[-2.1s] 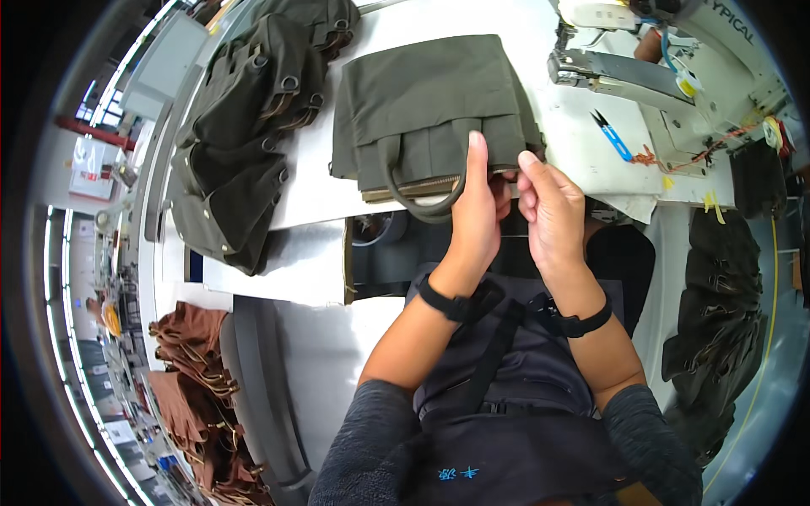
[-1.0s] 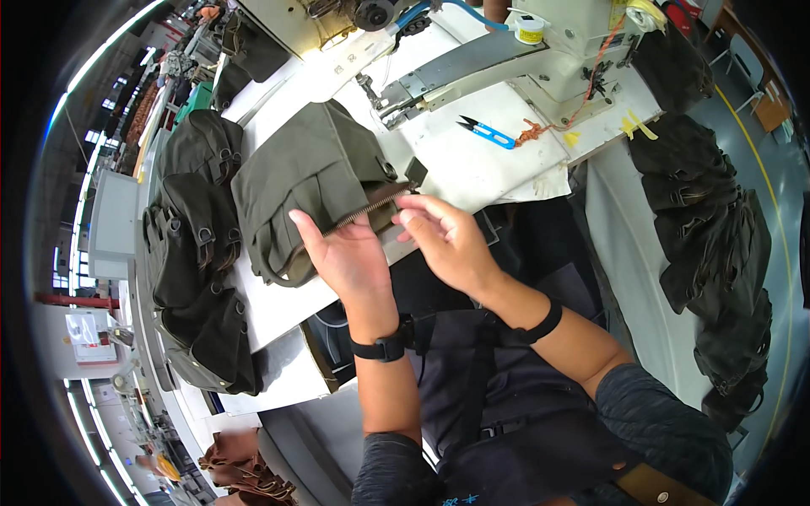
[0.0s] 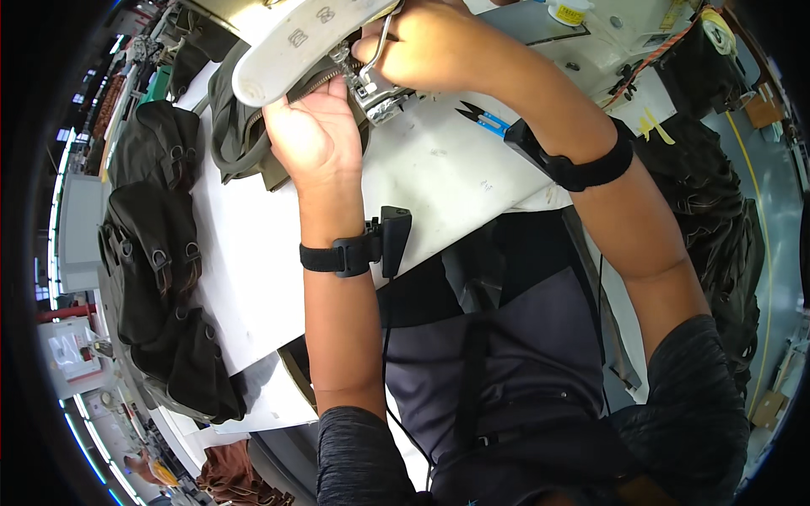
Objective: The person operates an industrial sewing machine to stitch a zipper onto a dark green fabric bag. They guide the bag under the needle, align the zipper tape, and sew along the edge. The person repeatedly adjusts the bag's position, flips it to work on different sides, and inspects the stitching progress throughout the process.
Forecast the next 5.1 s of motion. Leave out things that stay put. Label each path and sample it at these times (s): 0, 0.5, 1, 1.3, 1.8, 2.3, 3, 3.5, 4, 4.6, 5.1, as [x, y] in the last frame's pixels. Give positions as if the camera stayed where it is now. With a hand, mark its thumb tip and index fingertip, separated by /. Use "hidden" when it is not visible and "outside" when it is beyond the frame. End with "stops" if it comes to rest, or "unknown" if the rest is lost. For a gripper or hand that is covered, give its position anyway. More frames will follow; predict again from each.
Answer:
dark green fabric bag with zipper and handles: [247, 133] [250, 131] [245, 130] [246, 138] [258, 124] [262, 125] [267, 137] [273, 142] [286, 142] [255, 135] [243, 126]
left hand: [256, 73]/[284, 36] [258, 99]/[287, 55] [263, 123]/[290, 79] [273, 122]/[304, 83] [318, 87]/[344, 53] [339, 87]/[364, 80] [344, 108]/[368, 115] [351, 111]/[369, 121] [420, 197]/[424, 201] [378, 120]/[369, 137] [331, 117]/[328, 133]
right hand: [367, 52]/[381, 55] [374, 62]/[383, 56] [383, 81]/[392, 73] [391, 72]/[393, 62] [359, 68]/[380, 55] [367, 43]/[389, 52] [385, 52]/[389, 20] [392, 58]/[388, 19] [391, 61]/[390, 22] [381, 58]/[385, 20] [383, 59]/[387, 22]

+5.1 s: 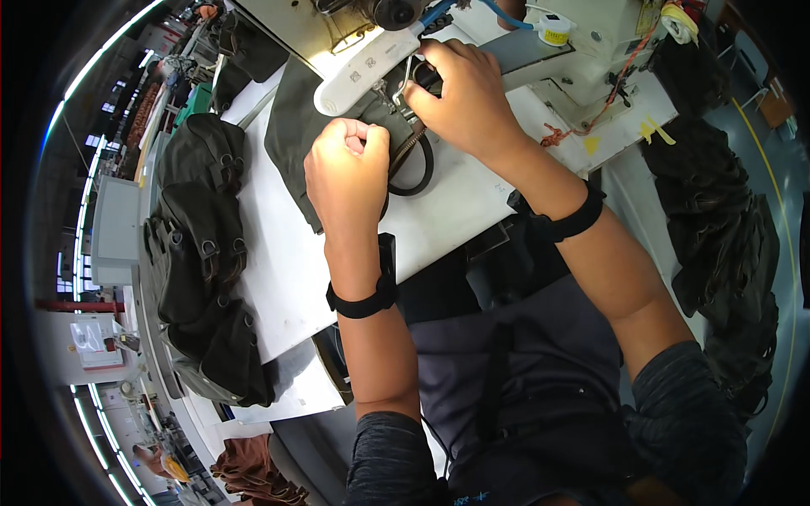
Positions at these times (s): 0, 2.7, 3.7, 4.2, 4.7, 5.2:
dark green fabric bag with zipper and handles: [299, 137] [304, 146] [306, 150] [295, 164] [305, 145] [305, 136]
left hand: [370, 132]/[368, 145] [373, 156]/[392, 123] [371, 164]/[388, 123] [371, 164]/[387, 125] [373, 161]/[388, 121] [376, 162]/[393, 131]

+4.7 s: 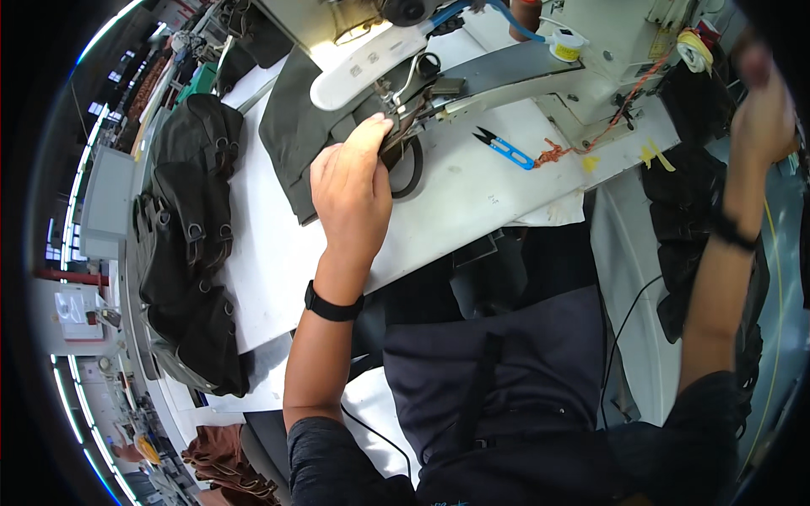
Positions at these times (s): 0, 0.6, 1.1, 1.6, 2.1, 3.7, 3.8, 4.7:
left hand: [368, 159]/[389, 121] [371, 160]/[392, 131] [373, 161]/[390, 130] [373, 166]/[395, 134] [371, 156]/[391, 127] [385, 138]/[391, 128] [385, 138]/[391, 127] [380, 132]/[386, 126]
right hand: [751, 63]/[739, 46] [416, 95]/[431, 104] [406, 126]/[399, 145] [413, 128]/[405, 140] [409, 117]/[401, 134] [411, 93]/[418, 118] stops

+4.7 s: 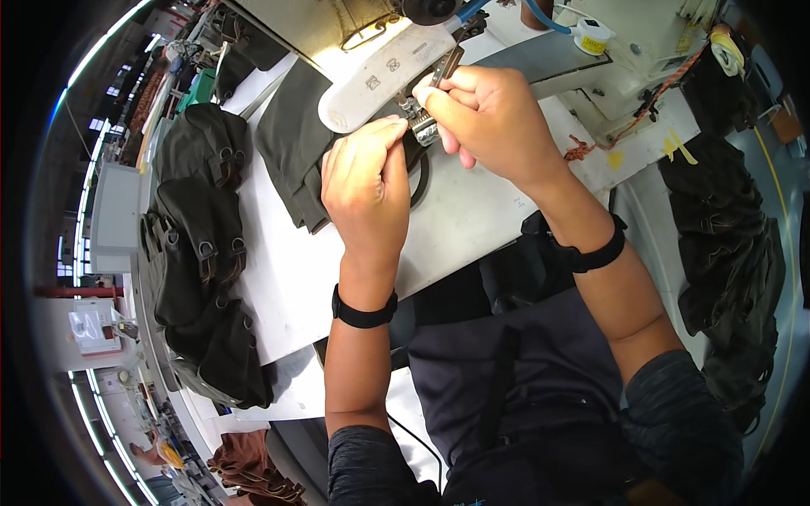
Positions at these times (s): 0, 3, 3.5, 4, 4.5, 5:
dark green fabric bag with zipper and handles: [296, 145] [297, 149] [301, 145] [357, 159] [345, 164] [379, 246]
left hand: [394, 137]/[401, 131] [389, 141]/[401, 123] [394, 140]/[402, 122] [352, 102]/[369, 68] [376, 86]/[382, 66] [364, 125]/[352, 127]

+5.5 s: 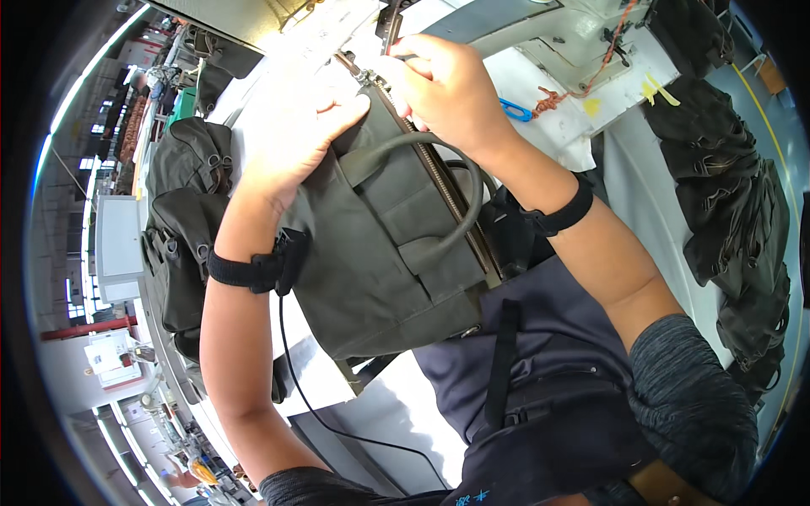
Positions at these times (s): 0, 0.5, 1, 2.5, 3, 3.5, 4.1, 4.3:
dark green fabric bag with zipper and handles: [380, 240] [382, 233] [385, 242] [388, 232] [377, 219] [389, 213] [364, 241] [355, 229]
left hand: [352, 107]/[352, 109] [339, 115]/[343, 107] [360, 123]/[347, 111] [347, 104]/[354, 100] [342, 79]/[349, 56] [356, 59]/[363, 69] [477, 271]/[466, 246] [447, 252]/[455, 247]
right hand: [382, 67]/[382, 72] [397, 117]/[390, 141] [384, 128]/[383, 138] [406, 136]/[400, 145] [393, 112]/[390, 112] [469, 165]/[462, 181] [465, 199]/[468, 223] [456, 209]/[459, 234]

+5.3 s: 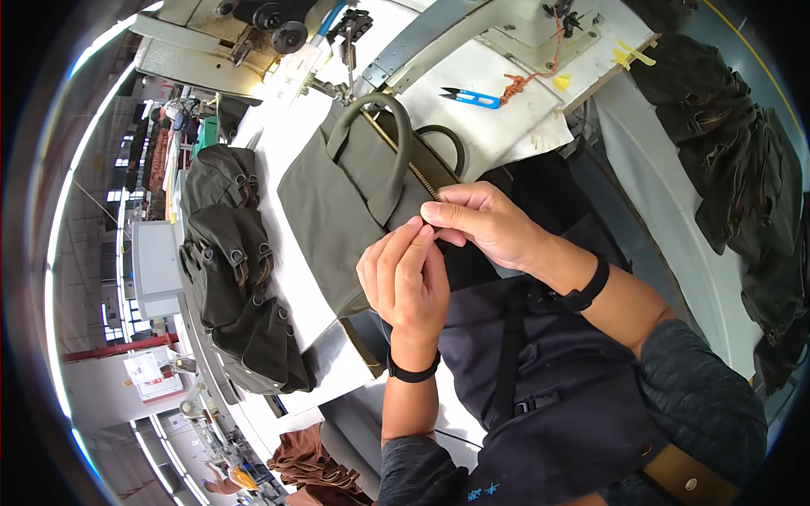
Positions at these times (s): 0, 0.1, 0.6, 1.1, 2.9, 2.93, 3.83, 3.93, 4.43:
dark green fabric bag with zipper and handles: [348, 202] [350, 201] [359, 198] [354, 199] [355, 160] [355, 158] [323, 160] [321, 159] [306, 155]
left hand: [423, 235]/[428, 229] [422, 235]/[427, 229] [424, 233]/[429, 228] [433, 245]/[430, 233] [448, 211]/[379, 162] [447, 209]/[379, 160] [421, 172]/[374, 130] [416, 170]/[370, 131] [394, 144]/[354, 117]
right hand: [427, 207]/[439, 236] [426, 207]/[441, 238] [429, 200]/[458, 228] [421, 206]/[456, 229] [420, 185]/[448, 210] [419, 182]/[446, 208] [390, 146]/[410, 170] [387, 145]/[404, 169] [367, 118]/[384, 142]

